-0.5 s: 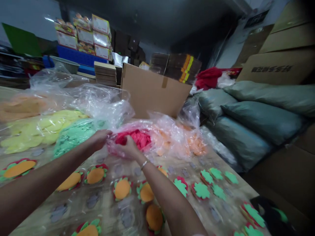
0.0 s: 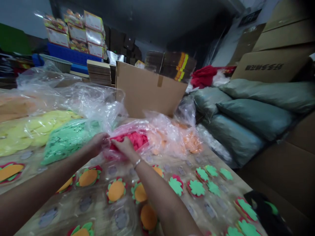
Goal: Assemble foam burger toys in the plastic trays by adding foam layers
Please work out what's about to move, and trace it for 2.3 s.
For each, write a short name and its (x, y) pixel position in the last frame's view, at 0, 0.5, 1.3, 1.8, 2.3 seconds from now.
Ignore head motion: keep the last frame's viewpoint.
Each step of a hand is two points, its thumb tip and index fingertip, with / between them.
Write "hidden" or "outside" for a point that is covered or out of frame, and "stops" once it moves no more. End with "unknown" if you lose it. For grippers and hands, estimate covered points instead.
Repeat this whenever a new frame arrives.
left hand: (111, 139)/(107, 139) (110, 152)/(107, 142) (117, 152)/(121, 150) (121, 156)/(118, 155) (119, 147)/(118, 147)

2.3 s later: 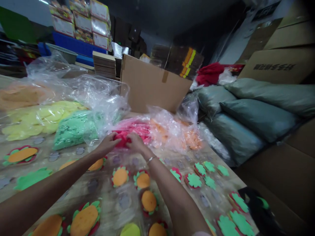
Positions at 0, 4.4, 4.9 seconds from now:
left hand: (124, 138)/(122, 138) (124, 147)/(123, 149) unknown

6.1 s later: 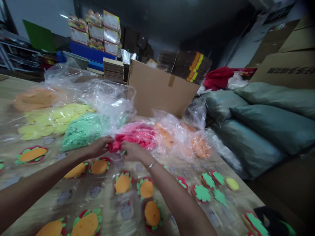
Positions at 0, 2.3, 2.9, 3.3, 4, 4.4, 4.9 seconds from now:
small green foam lettuce: (123, 153) (205, 182) (230, 174) (232, 178) (236, 185) stops
red foam tomato slice: (114, 146) (197, 179) hidden hidden (232, 186) stops
right hand: (125, 155)/(122, 152) (212, 181)/(209, 177) (233, 175)/(234, 176) (235, 173)/(231, 172) (126, 142)/(131, 139) (128, 149)/(129, 144) (129, 150)/(129, 147)

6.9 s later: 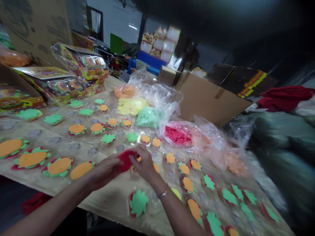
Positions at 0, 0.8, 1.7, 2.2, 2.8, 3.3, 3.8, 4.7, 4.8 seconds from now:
bunch of red foam slices: (127, 160) (126, 161) (129, 165) (128, 163) (130, 164) (127, 163) (127, 162) (114, 153) (123, 160)
left hand: (125, 164)/(131, 156) (129, 154)/(132, 152) (131, 160)/(133, 158) (130, 163)/(130, 157) (131, 161)/(130, 155) (127, 157)/(130, 155) (128, 159)/(127, 153) unknown
right hand: (132, 156)/(128, 152) (131, 157)/(133, 153) (133, 165)/(136, 166) (133, 165)/(136, 165) (133, 162)/(135, 163) (135, 162)/(137, 162) (135, 161)/(138, 163) (137, 156)/(136, 152) (132, 157)/(132, 153)

